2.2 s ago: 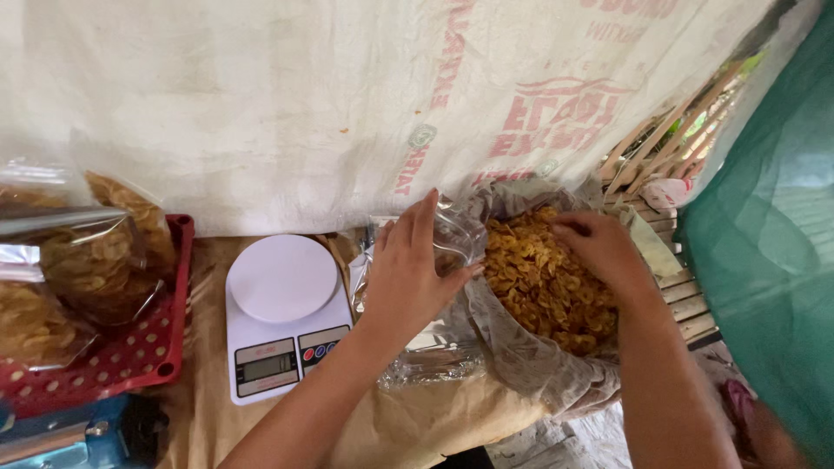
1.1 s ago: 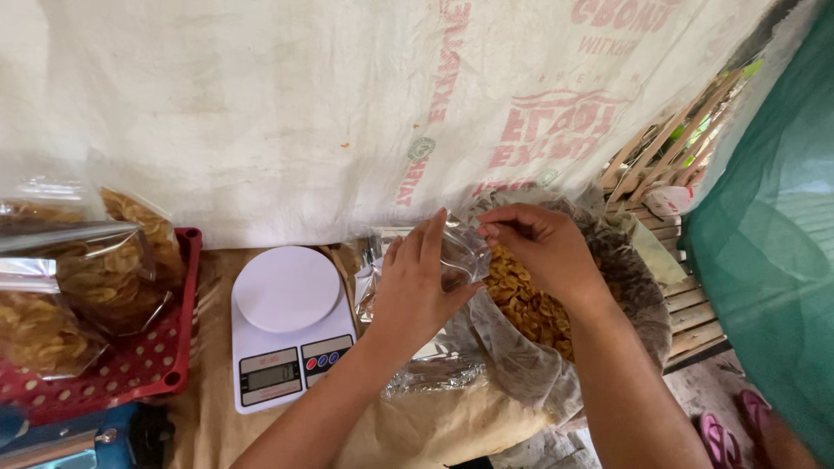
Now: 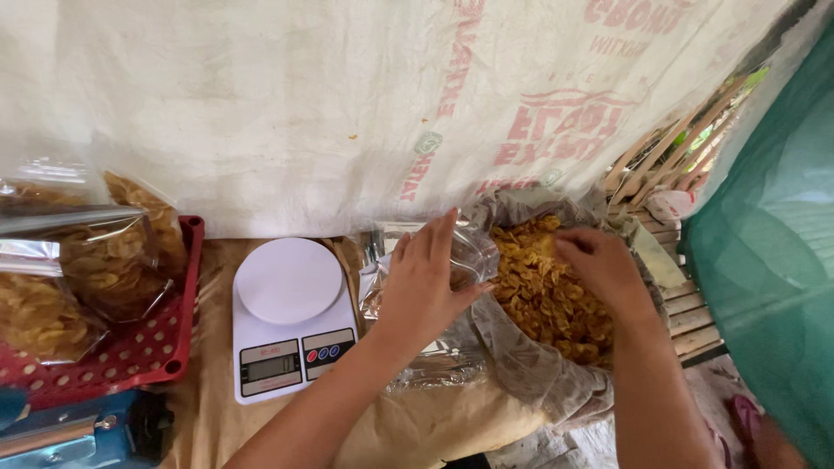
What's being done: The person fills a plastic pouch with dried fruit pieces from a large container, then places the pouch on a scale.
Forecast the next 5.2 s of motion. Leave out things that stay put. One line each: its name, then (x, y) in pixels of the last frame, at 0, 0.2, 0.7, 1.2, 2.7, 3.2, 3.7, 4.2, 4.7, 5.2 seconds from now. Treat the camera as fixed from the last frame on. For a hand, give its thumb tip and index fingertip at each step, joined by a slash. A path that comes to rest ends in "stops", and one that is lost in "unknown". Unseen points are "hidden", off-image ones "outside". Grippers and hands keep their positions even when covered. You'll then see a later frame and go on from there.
clear plastic zip pouch: (460, 263) (462, 263) (443, 251) (446, 252) (448, 253) (451, 255) (448, 256) (450, 254) (457, 259) (452, 254)
yellow banana chip: (551, 244) (494, 233) hidden hidden hidden hidden hidden hidden hidden hidden
left hand: (487, 290)/(450, 208) (487, 289)/(451, 209) (475, 266)/(427, 189) (478, 268)/(431, 192) (480, 269)/(433, 192) (480, 274)/(435, 196) (479, 275)/(432, 194) (480, 274)/(435, 196) (484, 282)/(442, 203) (480, 277)/(437, 196)
right hand: (560, 246)/(558, 239) (508, 232)/(504, 218) (579, 287)/(592, 283) (589, 280)/(591, 280) (595, 271)/(591, 262) (593, 285)/(592, 286) (584, 244)/(579, 240) (574, 304)/(578, 296) (565, 256)/(555, 249) (552, 254)/(543, 243)

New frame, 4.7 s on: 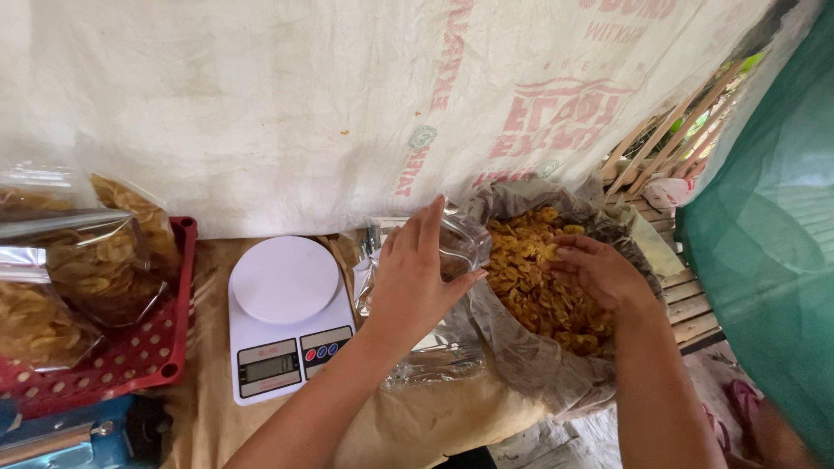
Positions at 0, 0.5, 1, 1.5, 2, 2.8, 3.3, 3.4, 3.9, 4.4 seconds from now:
clear plastic zip pouch: (452, 254) (446, 249) (446, 250) (455, 257) (446, 247) (436, 243) (470, 264) (462, 261) (457, 253) (457, 254)
yellow banana chip: hidden hidden (530, 243) (496, 219) (456, 201) hidden hidden hidden hidden hidden
left hand: (480, 276)/(436, 197) (476, 271)/(430, 191) (476, 270)/(430, 192) (481, 282)/(442, 203) (477, 266)/(424, 187) (473, 256)/(415, 181) (494, 293)/(459, 210) (493, 287)/(449, 205) (488, 276)/(442, 196) (486, 277)/(443, 199)
right hand: (562, 247)/(551, 241) (549, 245)/(539, 235) (552, 244)/(540, 237) (527, 203)/(511, 204) (474, 204)/(470, 196) (548, 265)/(554, 263) (513, 226)/(505, 211) (523, 216)/(517, 204) (535, 264)/(533, 254) (544, 244)/(548, 243)

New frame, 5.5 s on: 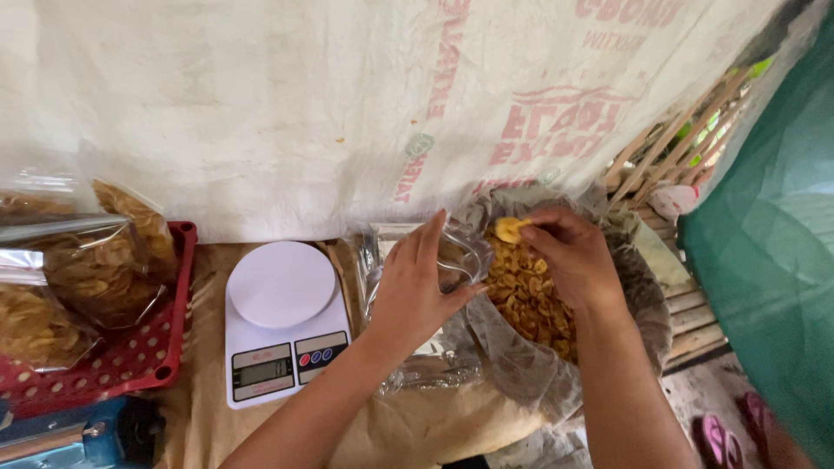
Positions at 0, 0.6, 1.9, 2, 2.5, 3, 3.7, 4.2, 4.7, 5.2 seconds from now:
clear plastic zip pouch: (451, 266) (433, 256) (434, 250) (435, 250) (436, 250) (434, 250) (435, 249) (438, 250) (472, 273) (450, 258)
left hand: (480, 290)/(439, 210) (474, 273)/(420, 197) (467, 262)/(416, 192) (468, 261)/(417, 191) (469, 262)/(418, 190) (467, 262)/(416, 191) (468, 262)/(417, 192) (471, 262)/(421, 194) (497, 302)/(468, 223) (481, 280)/(433, 203)
right hand: (531, 232)/(532, 222) (518, 215)/(515, 205) (572, 262)/(568, 248) (561, 267)/(562, 255) (562, 265)/(561, 254) (585, 257)/(578, 250) (556, 269)/(556, 259) (539, 292)/(540, 281) (551, 262)/(553, 260) (523, 245)/(521, 233)

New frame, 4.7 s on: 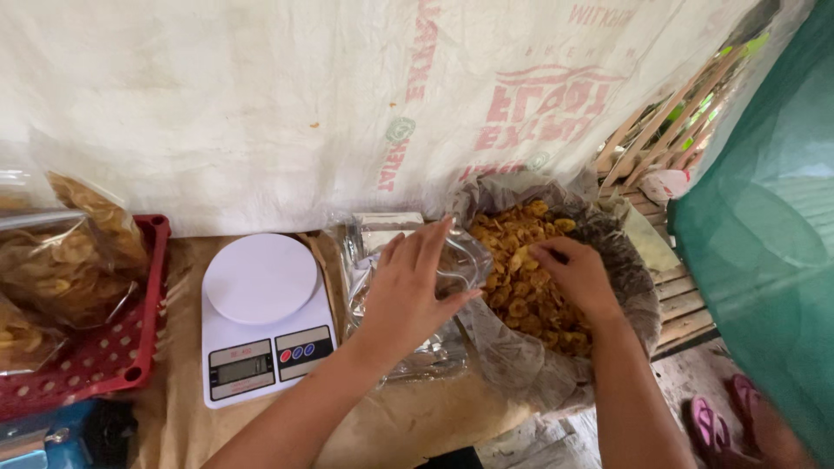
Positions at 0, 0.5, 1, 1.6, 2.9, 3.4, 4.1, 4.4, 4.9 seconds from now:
clear plastic zip pouch: (451, 268) (427, 253) (434, 259) (438, 259) (430, 256) stops
yellow banana chip: hidden hidden hidden hidden hidden hidden (531, 236) (528, 233) (480, 220)
left hand: (478, 297)/(445, 215) (460, 275)/(407, 195) (464, 282)/(418, 203) (468, 285)/(422, 201) (460, 278)/(412, 199) (459, 276)/(410, 194) (461, 276)/(411, 195) (460, 276)/(410, 194) (461, 282)/(415, 201)
right hand: (537, 254)/(539, 252) (505, 237)/(504, 224) (516, 285)/(517, 281) (498, 254)/(492, 238) (486, 255)/(493, 241) (524, 234)/(522, 226) (545, 233)/(540, 227) (540, 232)/(538, 226) (496, 217)/(490, 207)

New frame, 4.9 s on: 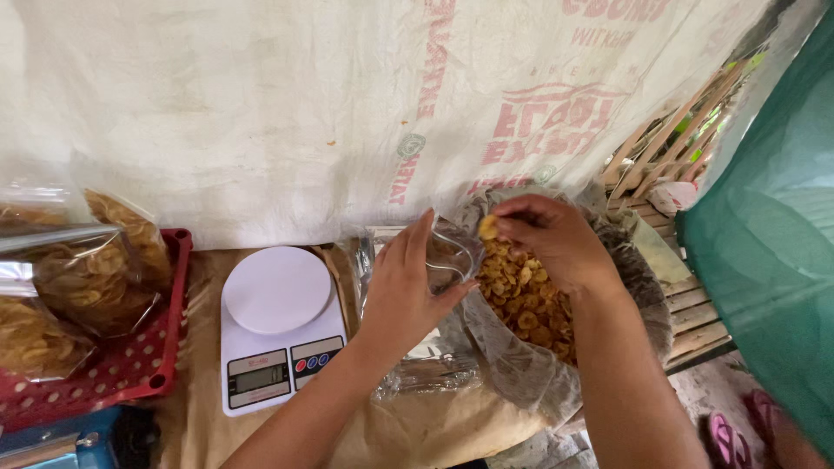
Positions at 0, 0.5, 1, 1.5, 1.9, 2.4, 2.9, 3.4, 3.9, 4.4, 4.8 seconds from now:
clear plastic zip pouch: (442, 264) (427, 256) (412, 249) stops
left hand: (471, 288)/(427, 211) (458, 276)/(407, 200) (446, 257)/(390, 188) stops
right hand: (505, 225)/(498, 216) (453, 203)/(436, 194) (515, 273)/(510, 263) (498, 261)/(495, 250) (537, 230)/(527, 225) (553, 226)/(545, 227) (558, 242)/(557, 238) (558, 224)/(546, 218) (560, 227)/(554, 220) (539, 239)/(538, 225) (514, 284)/(504, 268)

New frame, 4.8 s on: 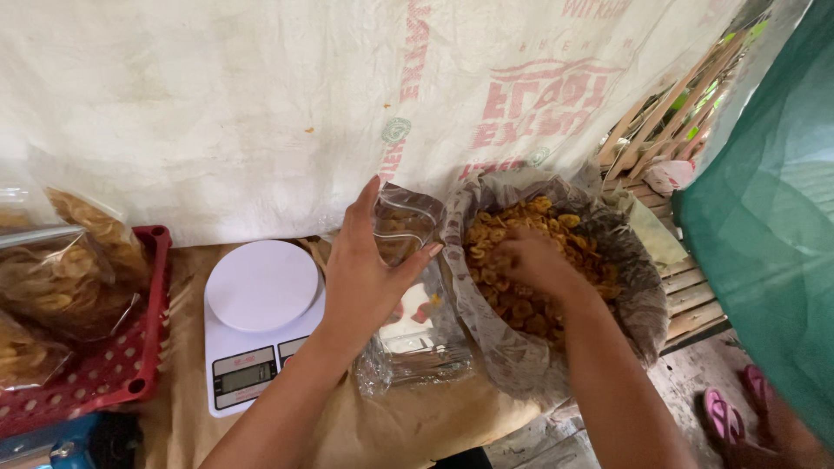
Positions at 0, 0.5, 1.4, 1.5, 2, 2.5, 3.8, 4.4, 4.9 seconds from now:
clear plastic zip pouch: (399, 240) (403, 239) (417, 249) (418, 249) (420, 256) (428, 261) (415, 250) stops
yellow banana chip: hidden hidden hidden hidden (510, 231) (489, 211) hidden hidden hidden
left hand: (436, 250)/(373, 177) (437, 252)/(379, 182) (453, 267)/(397, 190) (452, 267)/(400, 192) (453, 276)/(400, 201) (458, 285)/(412, 204) (449, 269)/(394, 191) (456, 276)/(404, 199) (454, 274)/(400, 195)
right hand: (506, 273)/(495, 258) (501, 278)/(494, 267) (506, 250)/(519, 243) (511, 250)/(522, 244) (519, 233)/(527, 228) (502, 220)/(502, 208) (498, 233)/(503, 225) (517, 232)/(523, 224) (506, 255)/(504, 247)

